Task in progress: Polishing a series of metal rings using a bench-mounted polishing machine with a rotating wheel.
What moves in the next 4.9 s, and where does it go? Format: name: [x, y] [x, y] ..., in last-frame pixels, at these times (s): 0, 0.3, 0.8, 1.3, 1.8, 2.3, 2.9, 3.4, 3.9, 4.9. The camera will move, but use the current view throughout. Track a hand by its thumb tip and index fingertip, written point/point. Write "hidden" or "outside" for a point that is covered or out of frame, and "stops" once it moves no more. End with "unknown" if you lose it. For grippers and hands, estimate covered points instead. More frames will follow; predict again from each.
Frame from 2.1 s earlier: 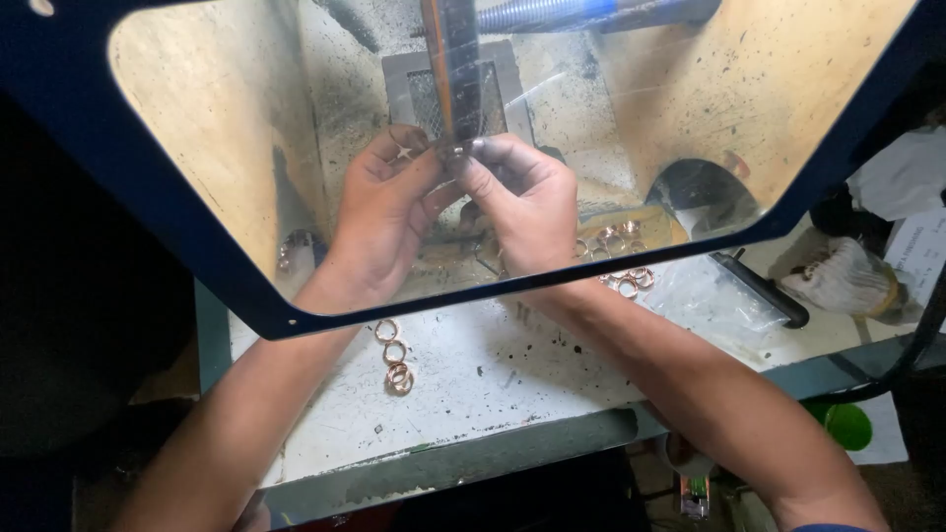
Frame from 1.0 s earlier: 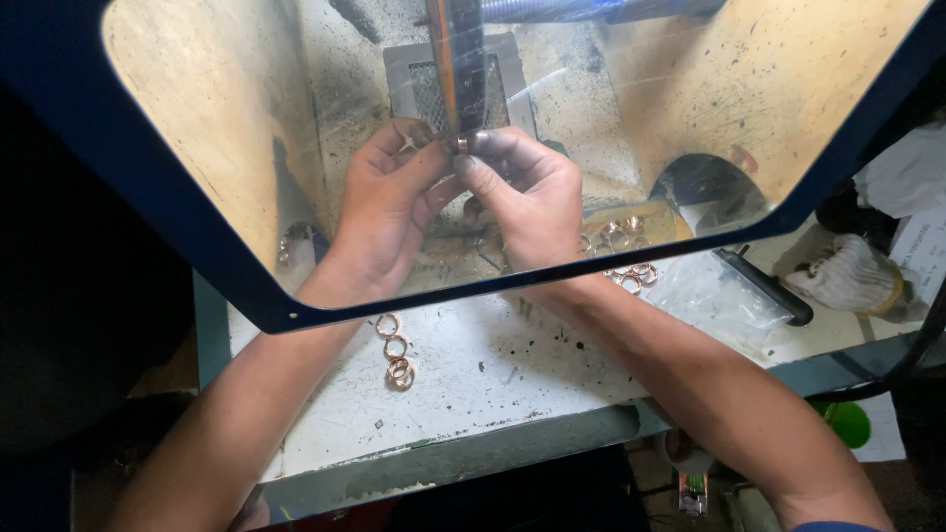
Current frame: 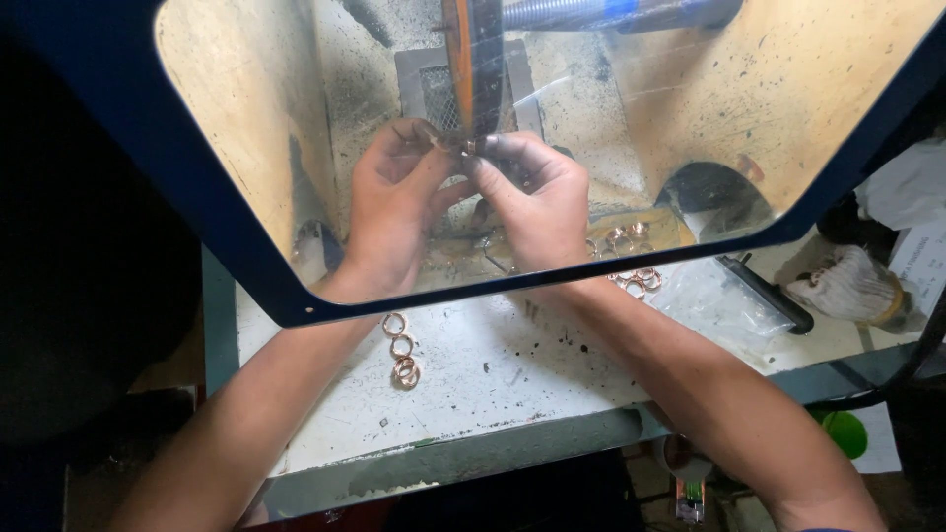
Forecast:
left hand: [465, 140]/[448, 135] [472, 166]/[455, 141] [469, 159]/[463, 141] [463, 144]/[475, 141] [466, 144]/[482, 141] [464, 144]/[480, 138] [459, 147]/[477, 143] stops
right hand: [467, 166]/[466, 148] [474, 172]/[469, 156] [475, 171]/[481, 160] [476, 152]/[478, 148] [479, 145]/[473, 148] [474, 155]/[477, 146] [466, 162]/[471, 149] [476, 147]/[475, 147] [471, 156]/[474, 146] [466, 156]/[469, 146]

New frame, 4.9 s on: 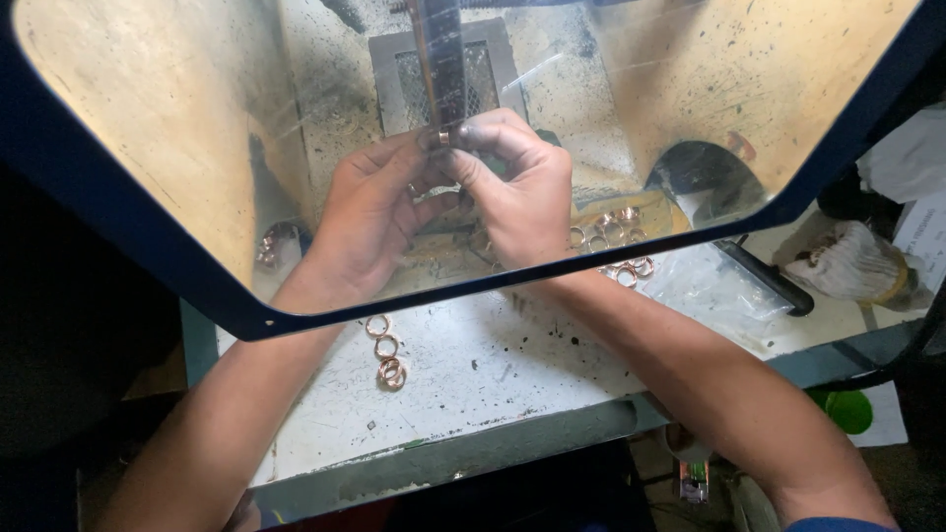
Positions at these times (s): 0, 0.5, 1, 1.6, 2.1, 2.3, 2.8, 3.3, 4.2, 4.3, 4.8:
rose-gold metal ring: [443, 137] [440, 136] [444, 139] [443, 135] [446, 136] [440, 138] [443, 164] [443, 133] [443, 140] [445, 144] [443, 135]
right hand: [437, 146]/[441, 135] [436, 142]/[437, 136] [440, 147]/[443, 133] [440, 138]/[442, 133] [442, 141]/[447, 131] [436, 145]/[439, 136] [432, 173]/[437, 164] [438, 145]/[443, 133] [431, 159]/[435, 139] [434, 165]/[441, 145] [436, 142]/[433, 136]

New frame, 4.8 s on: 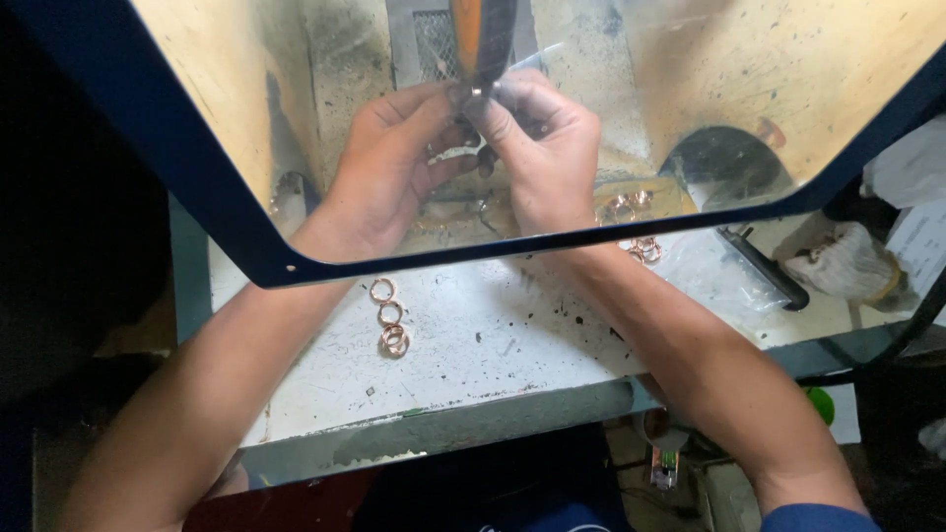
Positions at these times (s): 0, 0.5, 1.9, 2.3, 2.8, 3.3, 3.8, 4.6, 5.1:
rose-gold metal ring: [476, 92] [478, 119] [470, 98] [477, 90] [473, 94] [512, 261] [563, 269] hidden hidden
rose-gold metal ring: [381, 290] [381, 290] [381, 290] [381, 290] [381, 290] [381, 290] [381, 290] [372, 281] [469, 102]
left hand: [464, 95]/[479, 94] [475, 116]/[480, 101] [458, 94]/[445, 78] [465, 93]/[448, 77] [460, 97]/[446, 82] [439, 97]/[436, 92] [449, 108]/[427, 84] [429, 102]/[426, 99] [468, 121]/[452, 81]
right hand: [471, 97]/[464, 93] [468, 134]/[475, 120] [459, 122]/[466, 97] [476, 103]/[472, 92] [467, 109]/[468, 96] [511, 278]/[519, 247] [567, 285]/[586, 245] [404, 251]/[384, 279] [463, 115]/[460, 96]

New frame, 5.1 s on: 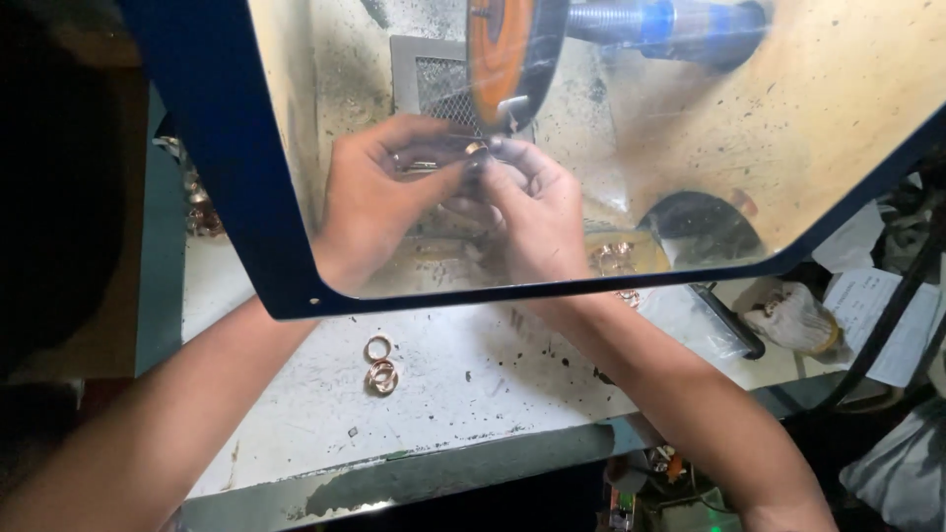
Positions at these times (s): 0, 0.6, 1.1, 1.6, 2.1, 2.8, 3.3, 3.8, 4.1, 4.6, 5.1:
rose-gold metal ring: [476, 148] [491, 142] [487, 139] [485, 135] [490, 137] [475, 150] [486, 138] [473, 126] [486, 167] [498, 178] [492, 177]
left hand: [480, 167]/[467, 129] [479, 156]/[469, 132] [476, 142]/[468, 121] [467, 140]/[457, 116] [481, 142]/[473, 121] [454, 168]/[446, 143] [467, 144]/[462, 127] [458, 140]/[448, 116] [462, 181]/[456, 147] [483, 199]/[486, 164] [475, 183]/[481, 164]
right hand: [472, 161]/[467, 142] [490, 157]/[478, 144] [489, 144]/[476, 149] [488, 135]/[482, 158] [495, 139]/[495, 162] [472, 167]/[462, 171] [485, 144]/[478, 153] [477, 142]/[476, 150] [489, 189]/[482, 202] [472, 191]/[497, 179] [484, 192]/[499, 163]

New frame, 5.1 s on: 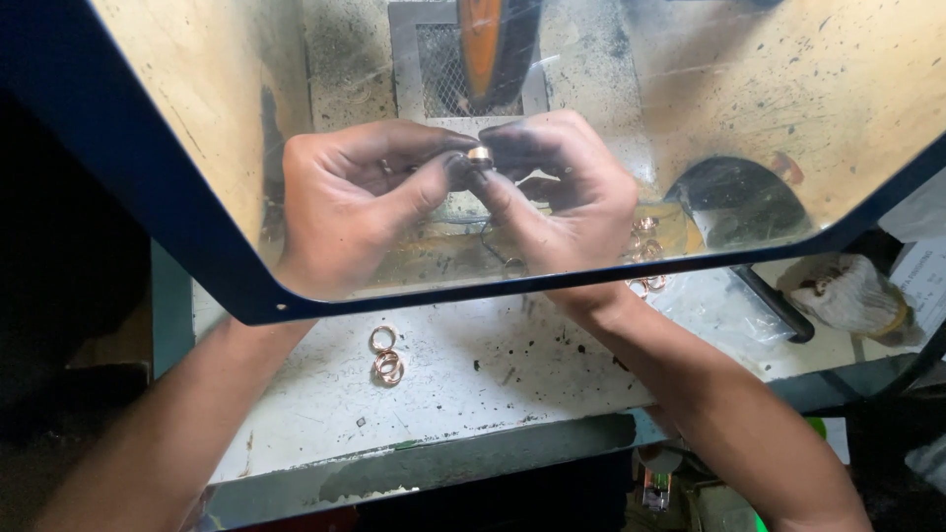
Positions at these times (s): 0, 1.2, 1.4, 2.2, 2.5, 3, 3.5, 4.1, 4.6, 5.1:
rose-gold metal ring: [479, 155] [464, 98] [465, 125] [482, 164] [482, 124] [479, 102] [458, 100] [483, 115] [488, 114] [493, 120]
left hand: [461, 163]/[467, 141] [453, 117]/[454, 92] [447, 148]/[448, 118] [462, 182]/[457, 154] [471, 146]/[461, 115] [458, 116]/[453, 94] [447, 121]/[438, 101] [469, 120]/[455, 99] [465, 136]/[449, 101] [484, 150]/[442, 125]
right hand: [472, 173]/[488, 139] [469, 108]/[459, 123] [469, 144]/[457, 123] [482, 180]/[486, 145] [478, 143]/[472, 146] [474, 102]/[479, 134] [463, 115]/[458, 129] [476, 127]/[478, 120] [479, 125]/[487, 116] [485, 131]/[492, 121]

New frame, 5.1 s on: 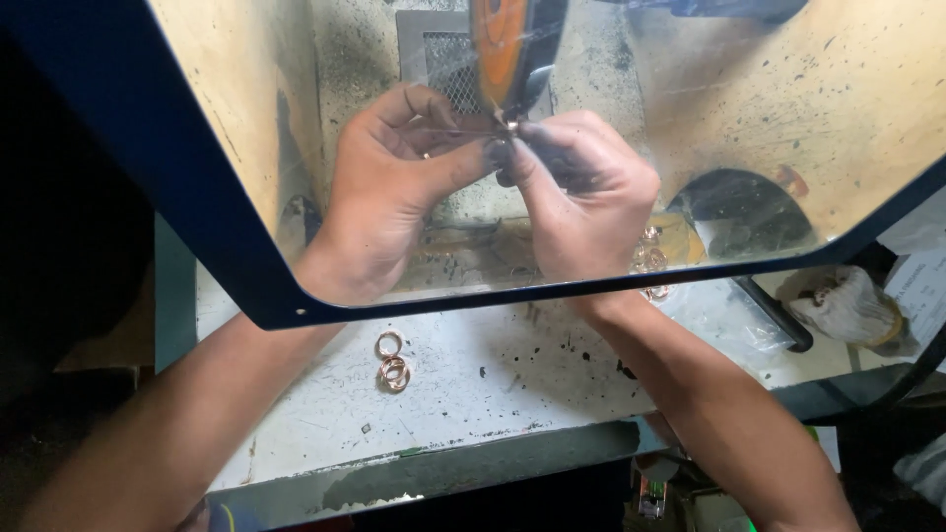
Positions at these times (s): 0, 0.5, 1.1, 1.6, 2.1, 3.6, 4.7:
rose-gold metal ring: [510, 127] [509, 126] [511, 153] [500, 122] [509, 126] [501, 132] [515, 161]
left hand: [501, 156]/[460, 131] [496, 151]/[451, 133] [496, 194]/[453, 175] [489, 151]/[452, 134] [497, 149]/[472, 129] [490, 169]/[452, 156] [505, 198]/[500, 155]
right hand: [501, 138]/[508, 128] [503, 133]/[505, 128] [505, 182]/[518, 157] [498, 135]/[504, 120] [508, 130]/[516, 124] [502, 150]/[506, 140] [496, 176]/[517, 174]

